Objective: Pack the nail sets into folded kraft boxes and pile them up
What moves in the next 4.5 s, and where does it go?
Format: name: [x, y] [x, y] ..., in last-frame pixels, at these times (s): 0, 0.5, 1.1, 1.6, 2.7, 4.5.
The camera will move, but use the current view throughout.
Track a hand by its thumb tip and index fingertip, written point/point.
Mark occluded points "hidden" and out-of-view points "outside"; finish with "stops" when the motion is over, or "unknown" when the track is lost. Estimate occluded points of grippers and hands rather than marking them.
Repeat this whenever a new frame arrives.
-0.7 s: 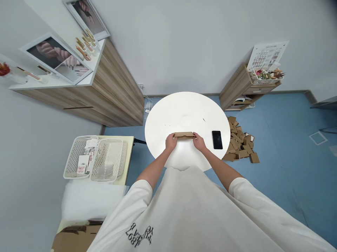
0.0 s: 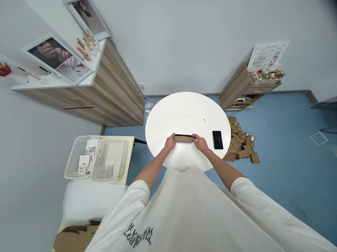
left hand: [174, 139]/[175, 133] [173, 140]/[175, 135] [172, 140]/[175, 135] [175, 143]/[176, 137] [176, 142]/[177, 136] [179, 149]/[175, 141]
right hand: [194, 139]/[192, 135] [192, 140]/[191, 137] [192, 143]/[191, 136] [193, 144]/[192, 136] [194, 142]/[192, 136] [191, 146]/[192, 142]

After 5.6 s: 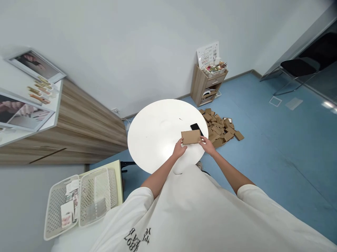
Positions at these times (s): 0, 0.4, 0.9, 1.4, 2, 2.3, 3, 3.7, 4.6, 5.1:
folded kraft box: [191, 137] [215, 130] hidden hidden hidden hidden hidden hidden hidden hidden
left hand: [186, 147]/[184, 138] [210, 139]/[208, 130] [226, 129]/[222, 121] [221, 132]/[220, 126] [205, 136]/[202, 130] [192, 142]/[190, 137] [159, 169]/[159, 162] [133, 185]/[131, 179] [90, 221]/[90, 211] [90, 220]/[88, 208]
right hand: [200, 142]/[200, 137] [225, 135]/[223, 132] [239, 131]/[237, 128] [231, 133]/[228, 131] [216, 133]/[212, 132] [202, 135]/[199, 134] [166, 162]/[165, 160] [141, 175]/[139, 174] [98, 204]/[95, 203] [98, 204]/[95, 202]

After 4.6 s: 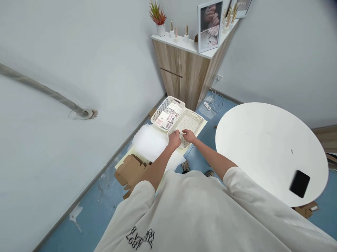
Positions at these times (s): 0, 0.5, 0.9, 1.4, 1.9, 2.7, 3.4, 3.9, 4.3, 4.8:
clear hinged plastic case: hidden [179, 134] [180, 133] [197, 129] [237, 146] [253, 162] stops
left hand: [177, 139]/[180, 134] [176, 139]/[180, 131] [178, 137]/[181, 128] [193, 133]/[196, 124] [237, 149]/[242, 141] [253, 169]/[255, 164] [253, 168]/[254, 161] [253, 169]/[256, 163] [256, 161]/[256, 159] [256, 161]/[255, 159]
right hand: [184, 135]/[181, 132] [181, 134]/[180, 130] [183, 131]/[183, 130] [204, 130]/[203, 129] [253, 151]/[249, 149] [268, 172]/[262, 167] [259, 174]/[258, 164] [260, 173]/[259, 165] [267, 168]/[261, 165] [266, 167]/[259, 166]

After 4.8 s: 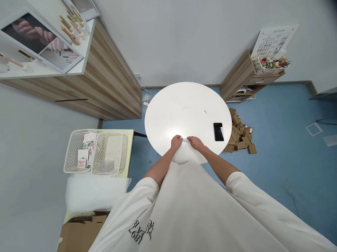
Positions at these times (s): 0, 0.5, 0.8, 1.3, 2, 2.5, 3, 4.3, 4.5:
clear hinged plastic case: [185, 140] [184, 140] [184, 139] [183, 138] [182, 133] stops
left hand: [182, 139]/[182, 137] [182, 140]/[181, 136] [180, 146]/[178, 138] [180, 146]/[180, 140] [163, 144]/[163, 140] [126, 154]/[126, 150] [87, 161]/[88, 156] [89, 155]/[91, 150] [83, 151]/[86, 149]
right hand: [189, 140]/[187, 141] [190, 142]/[188, 140] [191, 138]/[190, 133] [188, 145]/[186, 142] [177, 137]/[174, 135] [138, 146]/[135, 146] [102, 154]/[100, 154] [95, 150]/[94, 151] [95, 151]/[94, 152]

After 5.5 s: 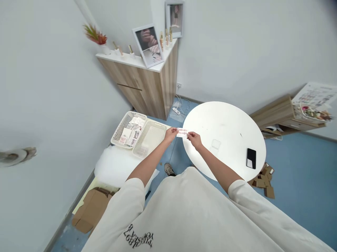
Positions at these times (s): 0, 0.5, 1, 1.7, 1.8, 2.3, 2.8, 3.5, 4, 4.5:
card of pink press-on nails: [182, 132] [215, 150] stops
left hand: [179, 131]/[178, 131] [210, 149]/[211, 146] [213, 153]/[213, 148] [212, 155]/[215, 154] [212, 156]/[214, 154] [212, 157]/[214, 156] [212, 160]/[213, 156] [212, 161]/[214, 156] [212, 161]/[214, 156] [212, 161]/[218, 154]
right hand: [187, 134]/[187, 135] [221, 152]/[220, 152] [223, 157]/[221, 154] [219, 155]/[220, 153] [218, 154]/[219, 153] [218, 154]/[219, 154] [219, 154]/[220, 154] [220, 152]/[221, 150] [220, 151]/[219, 149] [218, 151]/[221, 145]

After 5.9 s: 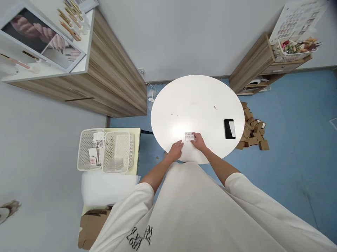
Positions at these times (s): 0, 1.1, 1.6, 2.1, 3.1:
left hand: [179, 151]/[184, 143] [184, 148]/[188, 139] [183, 149]/[188, 140] [185, 145]/[189, 139] [186, 141]/[187, 138]

